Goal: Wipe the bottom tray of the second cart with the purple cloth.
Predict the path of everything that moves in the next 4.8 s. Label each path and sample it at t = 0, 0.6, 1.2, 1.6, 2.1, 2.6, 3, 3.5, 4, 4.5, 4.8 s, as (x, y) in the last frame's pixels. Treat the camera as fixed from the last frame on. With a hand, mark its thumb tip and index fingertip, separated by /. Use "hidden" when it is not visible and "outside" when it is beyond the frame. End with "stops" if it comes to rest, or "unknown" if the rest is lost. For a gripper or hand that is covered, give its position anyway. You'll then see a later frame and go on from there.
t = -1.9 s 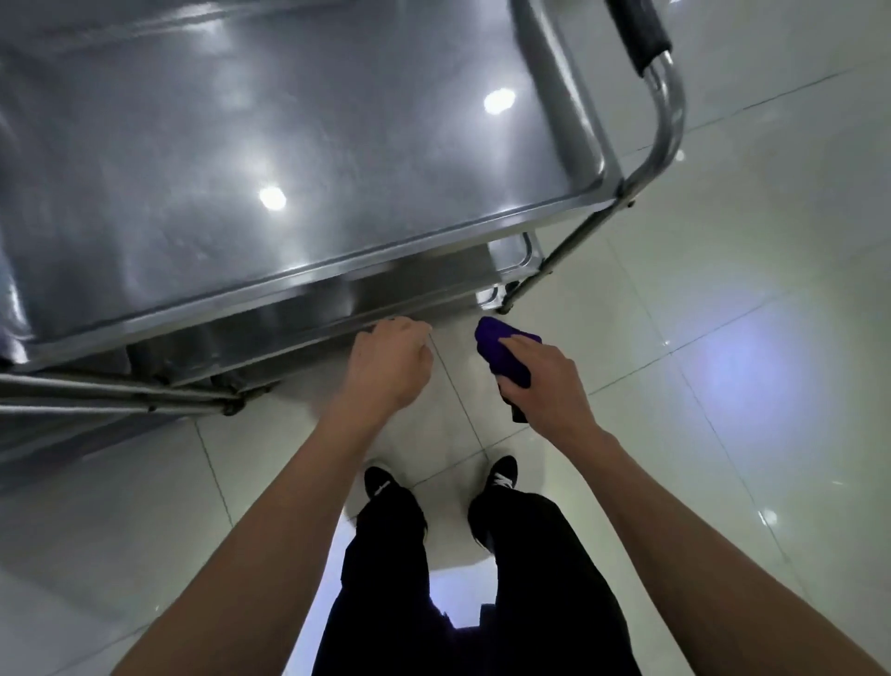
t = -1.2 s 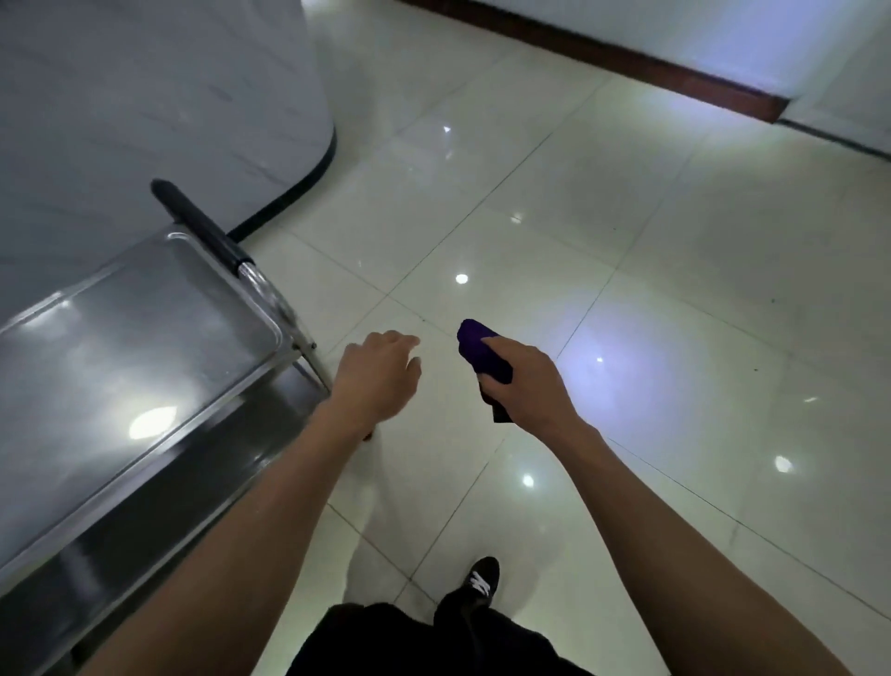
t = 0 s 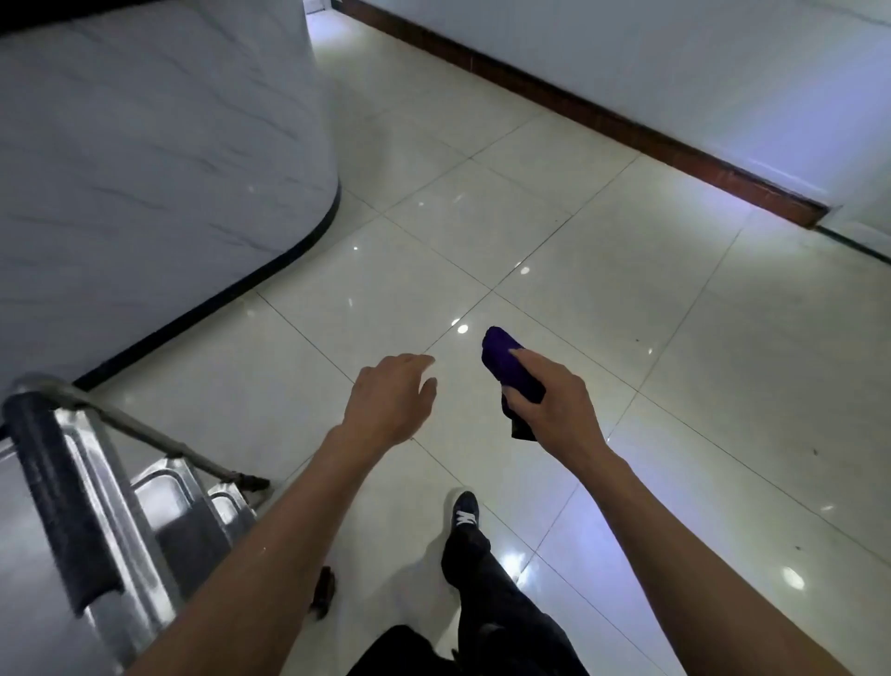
purple cloth: (510, 364) (350, 217) (156, 166) (51, 162) outside outside outside outside outside (72, 503) (110, 501)
left hand: (430, 377)/(430, 356) (298, 252)/(292, 247) (125, 194)/(118, 194) (23, 200)/(14, 206) outside outside outside outside (32, 420)/(45, 431) (110, 460)/(122, 473) (137, 455)/(144, 452)
right hand: (509, 394)/(508, 363) (360, 236)/(345, 211) (176, 178)/(156, 170) (71, 169)/(46, 165) outside outside outside outside outside (73, 490)/(76, 518) (115, 488)/(117, 508)

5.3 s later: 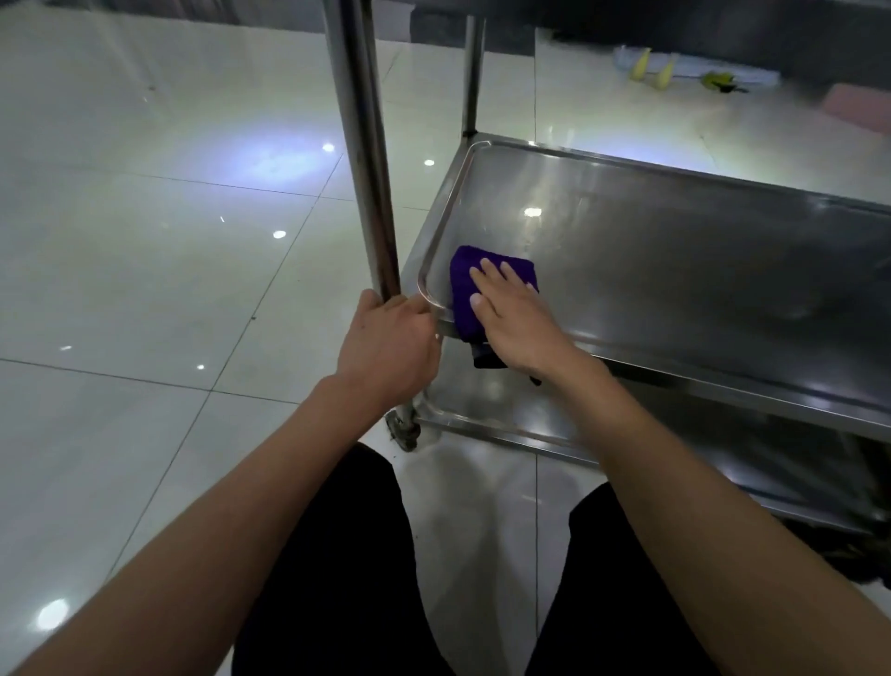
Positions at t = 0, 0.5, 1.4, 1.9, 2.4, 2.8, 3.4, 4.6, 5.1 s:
purple cloth: (490, 290) (448, 282) (746, 343) (707, 323) (531, 266) (461, 244) (681, 279) (491, 225) (492, 236)
left hand: (427, 325)/(427, 334) (402, 343)/(407, 349) (606, 349)/(597, 350) (593, 346)/(592, 345) (469, 309)/(456, 312) (459, 314)/(448, 323) (621, 314)/(614, 304) (479, 286)/(467, 292) (471, 289)/(463, 293)
right hand: (478, 290)/(475, 263) (442, 293)/(427, 264) (737, 349)/(738, 312) (691, 324)/(693, 292) (514, 268)/(513, 239) (447, 246)/(441, 220) (671, 278)/(669, 255) (480, 223)/(469, 203) (483, 239)/(471, 216)

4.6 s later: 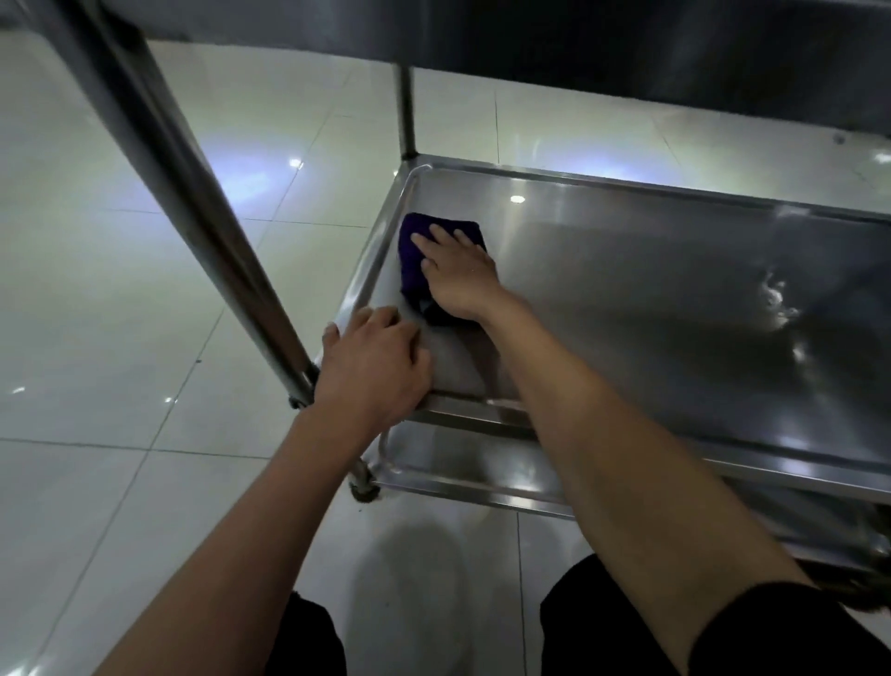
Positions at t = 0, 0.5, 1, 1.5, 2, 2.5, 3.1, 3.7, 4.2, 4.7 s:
purple cloth: (440, 259) (441, 272) (656, 336) (687, 397) (664, 386) (709, 386) outside outside outside (750, 338)
left hand: (421, 342)/(413, 342) (412, 345)/(408, 344) (584, 387)/(577, 378) (582, 394)/(572, 395) (568, 397)/(562, 397) (619, 417)/(640, 396) outside outside (811, 417)/(795, 393) (693, 398)/(675, 401)
right hand: (426, 259)/(413, 234) (430, 277)/(416, 251) (651, 342)/(639, 310) (680, 401)/(675, 362) (653, 388)/(658, 348) (703, 392)/(693, 349) outside outside outside (738, 342)/(722, 304)

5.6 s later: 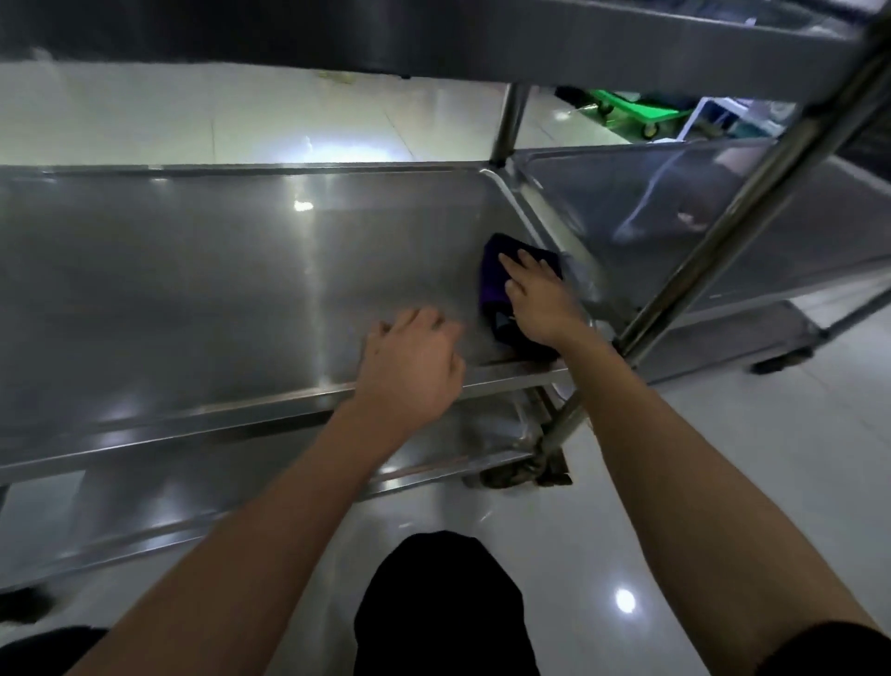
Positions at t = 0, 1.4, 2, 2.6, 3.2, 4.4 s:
purple cloth: (519, 280) (218, 269) (493, 240) (539, 300) (445, 359) (378, 351)
left hand: (450, 353)/(447, 344) (196, 359)/(206, 349) (407, 332)/(394, 336) (404, 333)/(402, 330) (377, 336)/(377, 342) (299, 384)/(306, 359)
right hand: (513, 280)/(505, 254) (202, 268)/(190, 245) (481, 228)/(479, 211) (534, 301)/(529, 275) (414, 371)/(433, 334) (344, 394)/(364, 333)

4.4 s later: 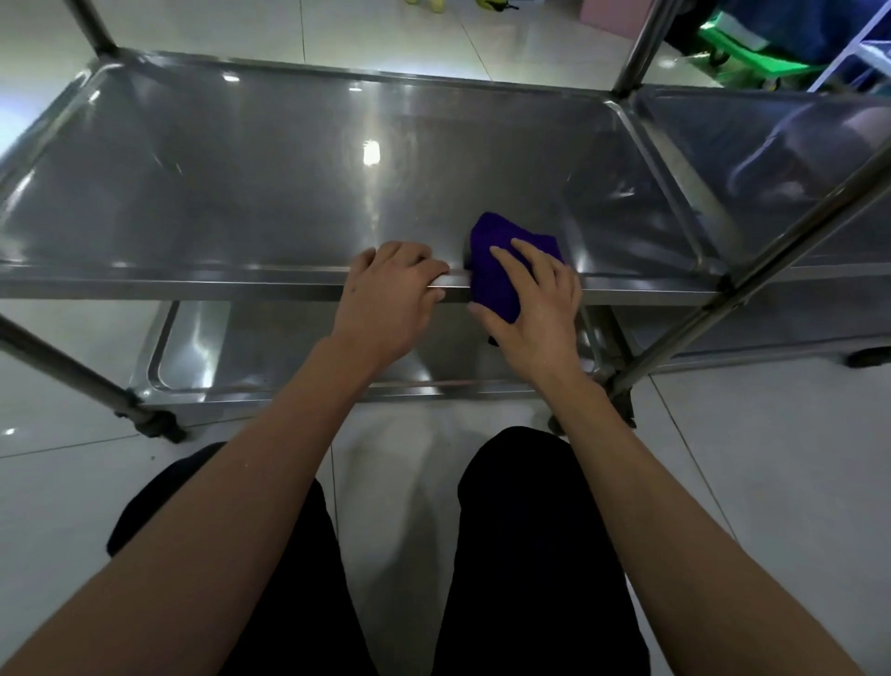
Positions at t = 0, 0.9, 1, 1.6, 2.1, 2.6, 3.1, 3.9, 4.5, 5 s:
purple cloth: (512, 266) (300, 373) (289, 362) (263, 368) (182, 354) (244, 358) (402, 358) (348, 340) (236, 321) (212, 319)
left hand: (437, 287)/(442, 266) (209, 397)/(215, 378) (204, 405)/(211, 389) (182, 414)/(181, 401) (157, 428)/(157, 409) (199, 404)/(200, 403) (320, 392)/(321, 384) (242, 387)/(236, 377) (231, 389)/(213, 374) (234, 391)/(217, 380)
right hand: (475, 302)/(500, 248) (296, 393)/(295, 359) (284, 380)/(288, 348) (254, 380)/(260, 351) (172, 370)/(161, 340) (236, 371)/(231, 344) (398, 369)/(398, 343) (340, 347)/(339, 323) (227, 329)/(219, 306) (205, 327)/(196, 304)

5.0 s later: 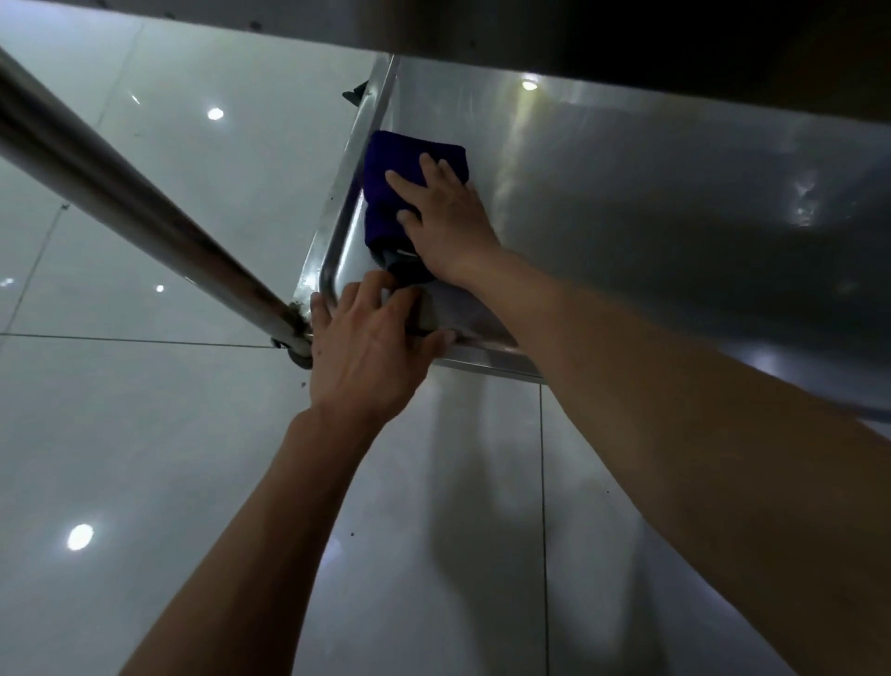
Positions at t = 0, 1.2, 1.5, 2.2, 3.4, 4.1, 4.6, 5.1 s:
purple cloth: (414, 195) (760, 341) (808, 345) outside (744, 266) outside outside outside
left hand: (451, 328)/(418, 302) (676, 412)/(679, 388) (739, 419)/(743, 374) outside (669, 345)/(659, 331) (845, 370)/(829, 347) outside (809, 362)/(799, 332)
right hand: (403, 207)/(392, 164) (757, 363)/(738, 315) (812, 366)/(791, 316) outside (730, 291)/(729, 230) (890, 290)/outside outside outside

